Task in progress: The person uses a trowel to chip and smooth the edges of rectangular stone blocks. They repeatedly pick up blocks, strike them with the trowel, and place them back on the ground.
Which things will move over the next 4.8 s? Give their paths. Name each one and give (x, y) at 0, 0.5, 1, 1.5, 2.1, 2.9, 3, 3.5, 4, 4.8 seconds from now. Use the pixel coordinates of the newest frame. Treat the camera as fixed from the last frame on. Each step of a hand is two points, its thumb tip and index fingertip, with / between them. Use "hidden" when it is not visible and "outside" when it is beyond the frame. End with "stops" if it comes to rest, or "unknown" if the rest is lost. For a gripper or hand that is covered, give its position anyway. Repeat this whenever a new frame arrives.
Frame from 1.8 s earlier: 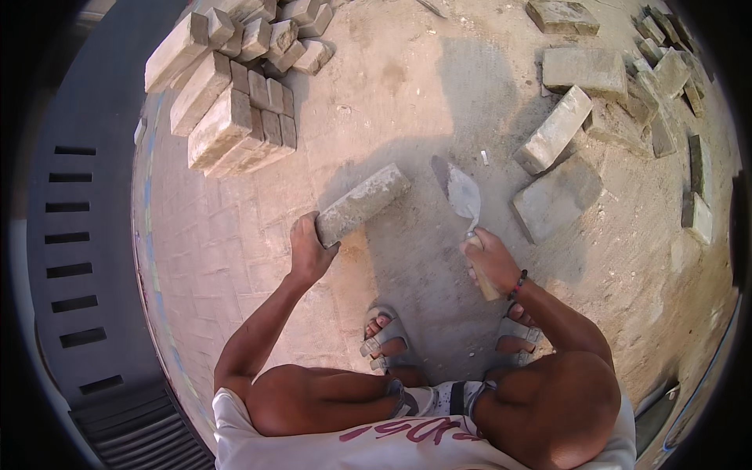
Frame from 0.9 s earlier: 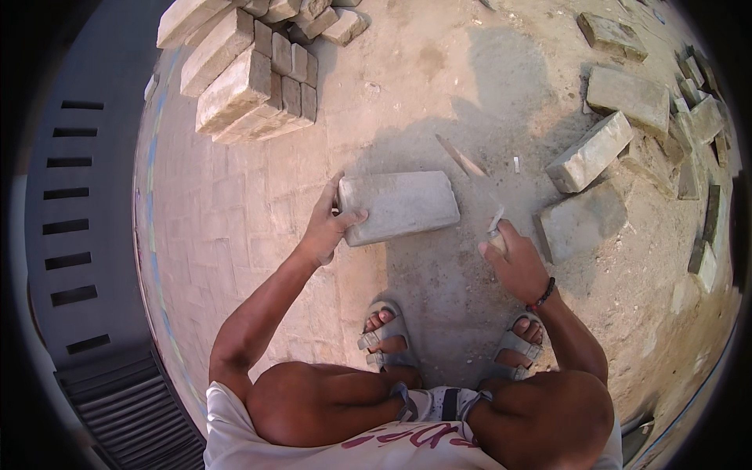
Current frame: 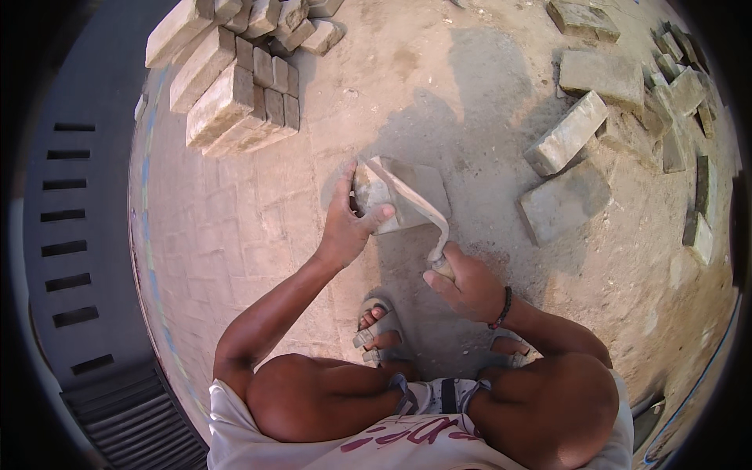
metal trowel with wooden handle: (417, 203) (448, 192) (447, 201) (457, 220) (455, 228) (453, 204) (430, 207) (452, 201) (447, 227) (413, 253)
grey rectangular stone block: (399, 195) (394, 197) (399, 195) (396, 197) (396, 197) (393, 203) (391, 202) (391, 208) (378, 236) (403, 230)
left hand: (393, 205)/(353, 162) (389, 207)/(348, 165) (394, 210)/(354, 164) (393, 206)/(354, 165) (391, 199)/(354, 168) (377, 204)/(344, 175) (376, 205)/(345, 181) (337, 190)/(352, 193) (348, 269)/(333, 235) (373, 269)/(352, 229)
right hand: (435, 264)/(443, 249) (441, 245)/(448, 239) (439, 256)/(448, 248) (442, 280)/(451, 273) (430, 283)/(434, 276) (449, 244)/(458, 238) (439, 254)/(449, 242) (447, 239)/(459, 232) (445, 267)/(447, 269) (454, 303)/(465, 285)

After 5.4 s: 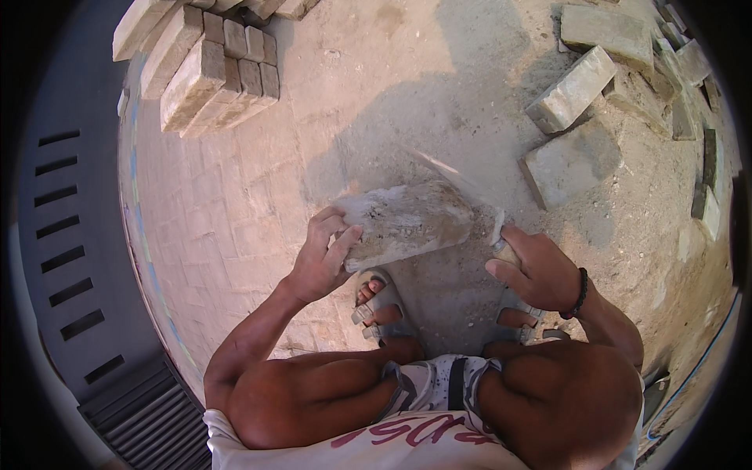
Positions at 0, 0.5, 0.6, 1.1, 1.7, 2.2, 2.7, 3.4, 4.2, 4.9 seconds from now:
metal trowel with wooden handle: (470, 192) (472, 195) (484, 188) (474, 181) (400, 218) (443, 167) (469, 190) (629, 186) (539, 144) (488, 136)
grey rectangular stone block: (403, 223) (400, 218) (390, 214) (396, 194) (339, 213) (319, 209) (247, 149) (251, 138) stops
pale rectangular stone block: (571, 89) (571, 89) (571, 89) (571, 89) (571, 89) (571, 89) (571, 89) (571, 89) (444, 105) (419, 131)
left hand: (361, 260)/(361, 228) (353, 251)/(355, 215) (344, 243)/(341, 203) (374, 232)/(366, 177) (307, 207)/(339, 198) (293, 208)/(321, 195) (242, 156)/(254, 164) (513, 151)/(508, 74) (451, 114)/(411, 61) (416, 158)/(367, 114)
right hand: (492, 267)/(501, 248) (496, 244)/(512, 232) (501, 235)/(516, 223) (496, 240)/(502, 224) (427, 257)/(432, 234) (451, 244)/(456, 232) (473, 254)/(476, 244) (578, 226)/(578, 218) (531, 209)/(538, 189) (500, 196)/(513, 181)

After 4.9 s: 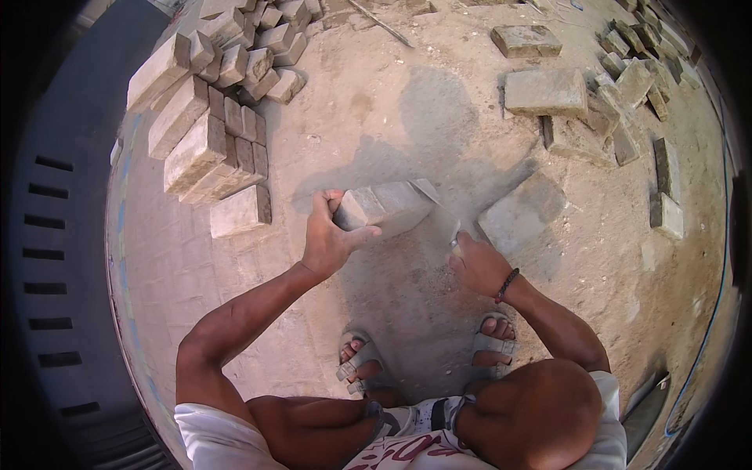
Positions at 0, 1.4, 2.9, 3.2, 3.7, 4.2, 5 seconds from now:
metal trowel with wooden handle: (441, 207) (412, 213) (402, 212) (404, 201) (387, 206) (408, 208) (422, 208)
pale rectangular stone block: (383, 208) (367, 238) (337, 227) (338, 224) (336, 210) (338, 199) (383, 224)
left hand: (381, 230)/(342, 197) (341, 272)/(332, 229) (297, 202)/(329, 210) (292, 197)/(326, 205) (291, 194)/(330, 202) (343, 226)/(326, 200) (364, 258)/(355, 206)
right hand: (455, 255)/(465, 241) (422, 269)/(427, 261) (397, 256)/(402, 256) (396, 251)/(397, 248) (387, 253)/(388, 252) (404, 248)/(407, 249) (427, 258)/(433, 256)

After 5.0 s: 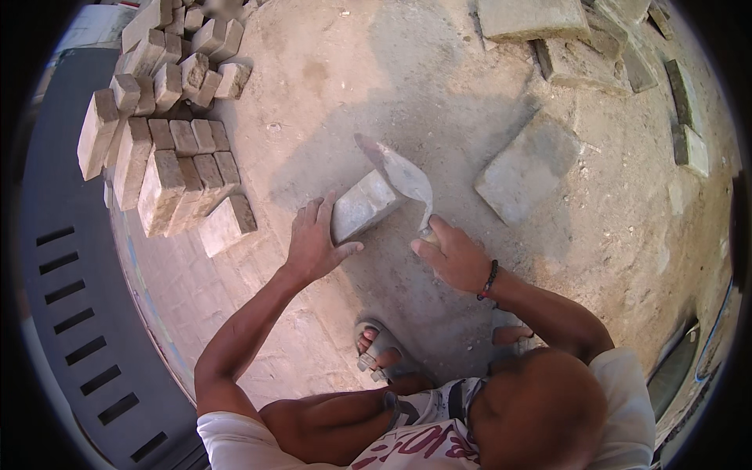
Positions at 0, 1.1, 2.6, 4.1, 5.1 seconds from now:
metal trowel with wooden handle: (404, 179) (426, 205) (441, 246) (446, 177) (437, 207)
pale rectangular stone block: (365, 206) (387, 246) (212, 218) (218, 235) (218, 235)
dusty rectangular stone block: (528, 167) (528, 167) (528, 167) (405, 176) (420, 217)
left hand: (355, 246)/(329, 192) (382, 281)/(377, 217) (225, 239)/(210, 210) (406, 201)/(335, 121) (394, 258)/(364, 197)
right hand: (421, 238)/(430, 231) (439, 257)/(445, 256) (469, 296)/(476, 276) (455, 234)/(460, 215) (486, 277)/(487, 251)

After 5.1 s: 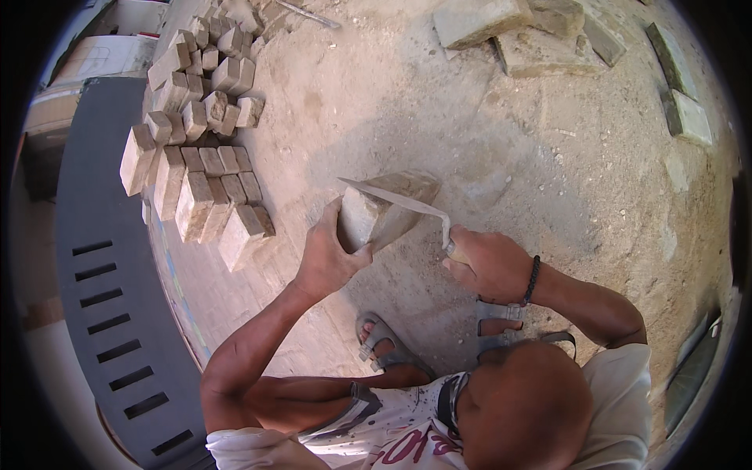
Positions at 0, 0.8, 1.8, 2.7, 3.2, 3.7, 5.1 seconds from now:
metal trowel with wooden handle: (407, 203) (442, 172) (456, 185) (421, 229) (465, 164) (454, 176) (423, 184)
dusty rectangular stone block: (388, 211) (382, 217) (369, 237) (383, 228) (358, 214) (382, 208) (361, 233)
left hand: (368, 246)/(344, 198) (362, 262)/(337, 209) (346, 283)/(324, 253) (390, 262)/(367, 209) (344, 245)/(318, 202) (363, 245)/(338, 199) (311, 257)/(325, 242)
right hand: (454, 264)/(458, 241) (473, 222)/(482, 205) (470, 234)/(481, 218) (428, 279)/(437, 269) (457, 236)/(461, 229) (460, 237)/(472, 224) (440, 241)/(447, 241)

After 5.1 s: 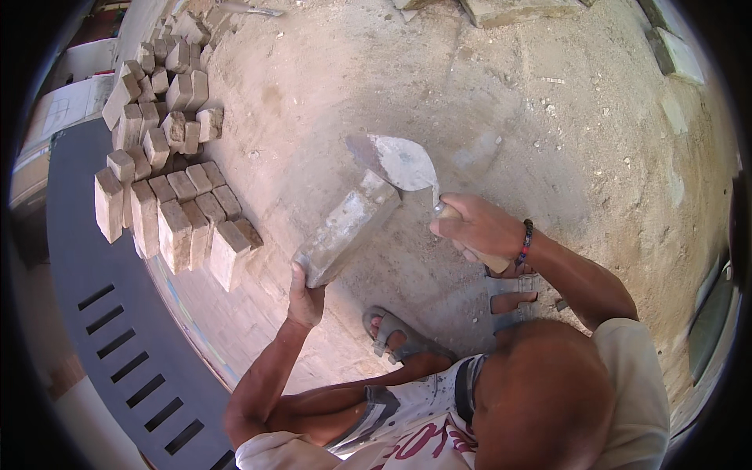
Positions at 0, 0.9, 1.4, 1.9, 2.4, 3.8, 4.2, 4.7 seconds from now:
metal trowel with wooden handle: (403, 164) (437, 138) (444, 191) (433, 175) (447, 194) (355, 202) (434, 114) (447, 49)
dusty rectangular stone block: (348, 229) (355, 210) (390, 224) (383, 226) (393, 238) (375, 252) (386, 234) (376, 146)
left hand: (300, 266)/(313, 244) (319, 232)/(279, 206) (405, 259)/(323, 204) (397, 261)/(316, 214) (409, 280)/(335, 231) (403, 287)/(333, 260) (405, 269)/(336, 234) (387, 188)/(330, 167)
right hand: (433, 225)/(441, 221) (462, 212)/(470, 197) (480, 254)/(488, 234) (474, 258)/(476, 236) (475, 252)/(484, 240) (428, 261)/(437, 229) (482, 200)/(478, 166) (492, 157)/(501, 128)

